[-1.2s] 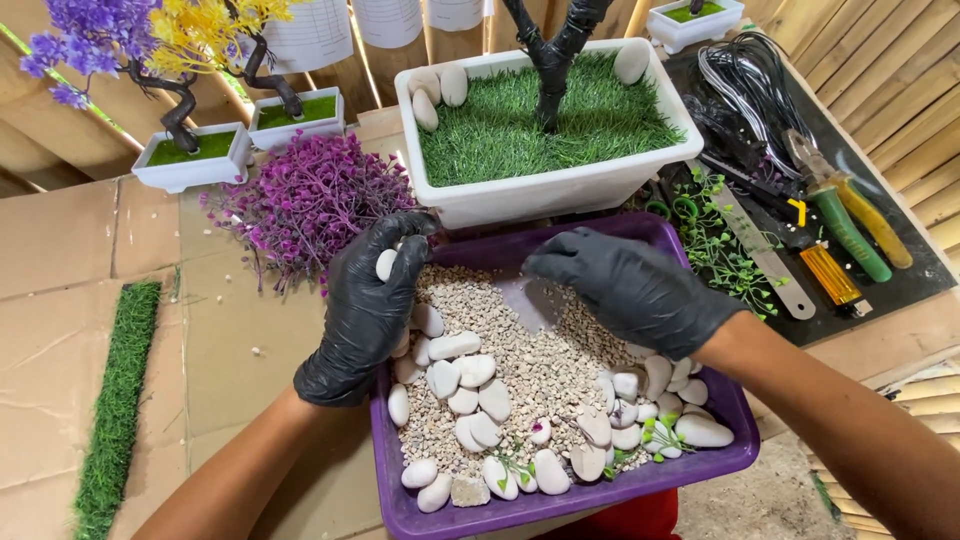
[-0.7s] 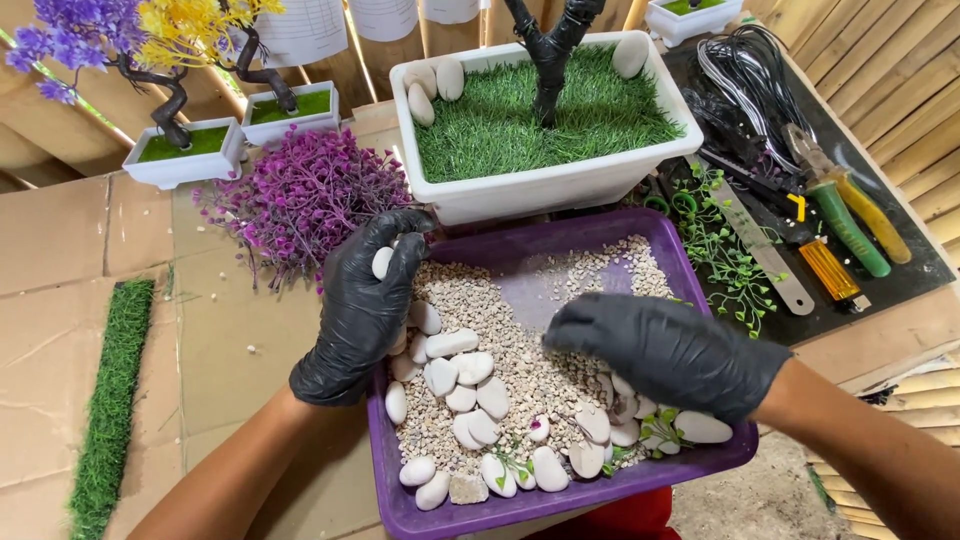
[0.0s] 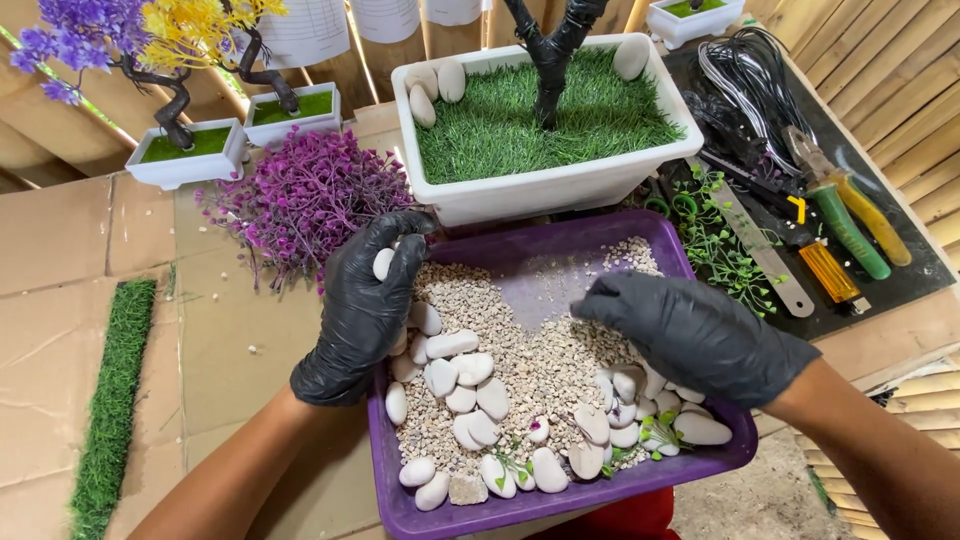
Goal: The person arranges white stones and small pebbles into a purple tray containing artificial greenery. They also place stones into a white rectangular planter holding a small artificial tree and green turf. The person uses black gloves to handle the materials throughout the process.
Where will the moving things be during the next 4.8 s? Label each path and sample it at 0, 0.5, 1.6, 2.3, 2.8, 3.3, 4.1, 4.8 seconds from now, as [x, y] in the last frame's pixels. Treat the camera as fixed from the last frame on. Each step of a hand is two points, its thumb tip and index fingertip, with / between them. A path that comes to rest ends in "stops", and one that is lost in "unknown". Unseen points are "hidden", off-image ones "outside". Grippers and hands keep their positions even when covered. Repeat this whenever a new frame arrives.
right hand: [600, 316]/[571, 317] [611, 348]/[571, 345] [608, 290]/[579, 282] [653, 271]/[611, 270] [687, 293]/[630, 286] [622, 331]/[639, 357] [595, 359]/[562, 337] [586, 321]/[546, 304]

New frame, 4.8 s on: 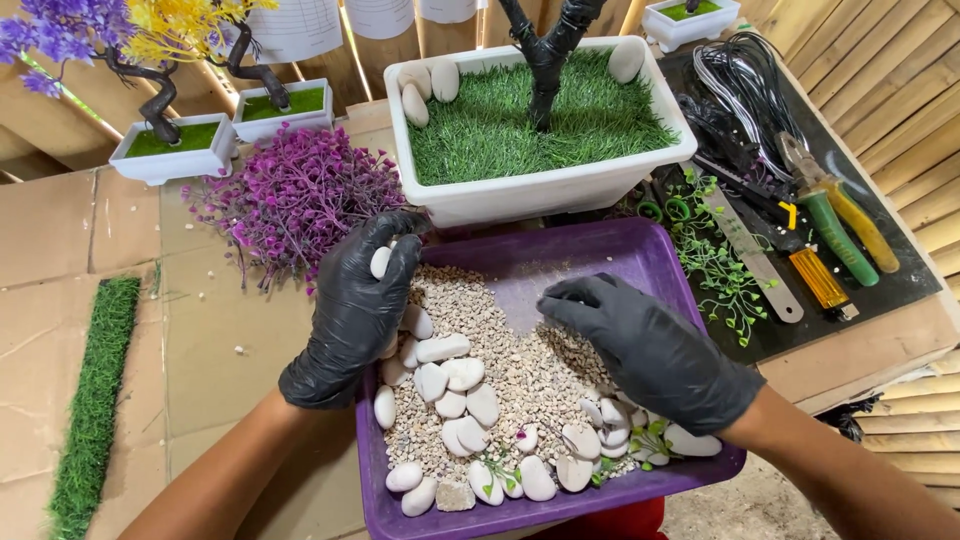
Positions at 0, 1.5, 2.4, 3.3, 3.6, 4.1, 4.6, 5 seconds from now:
pile of small beige pebbles: [522, 369] [506, 413] [518, 380] [504, 377] [512, 383] [500, 404] [516, 391] [513, 394]
right hand: [577, 325]/[537, 307] [466, 317]/[474, 308] [593, 299]/[576, 300] [567, 409]/[520, 390] [544, 355]/[512, 337] [496, 381]/[484, 374] [492, 298]/[487, 308] [519, 337]/[483, 326]

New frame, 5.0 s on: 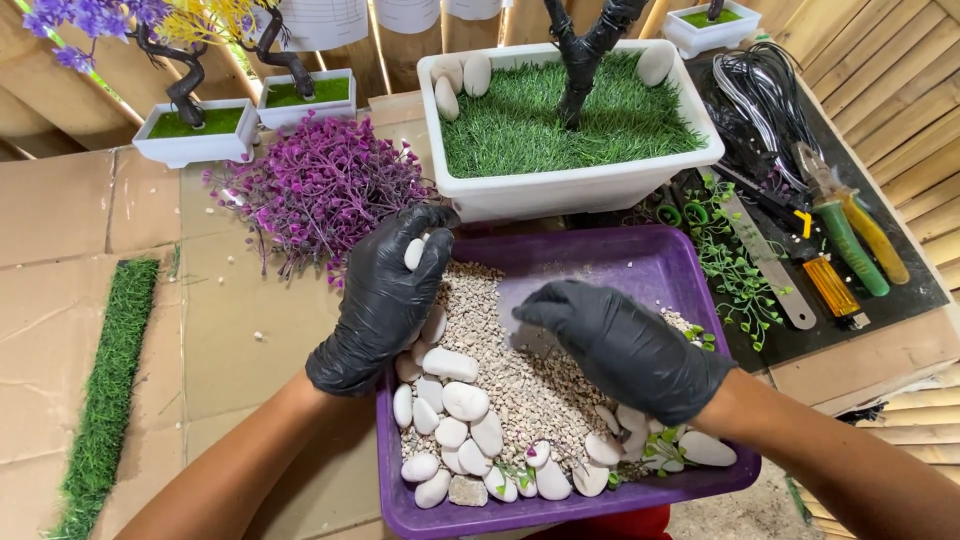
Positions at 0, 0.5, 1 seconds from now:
right hand: [543, 332]/[507, 320] [567, 359]/[525, 351] [639, 314]/[632, 317]

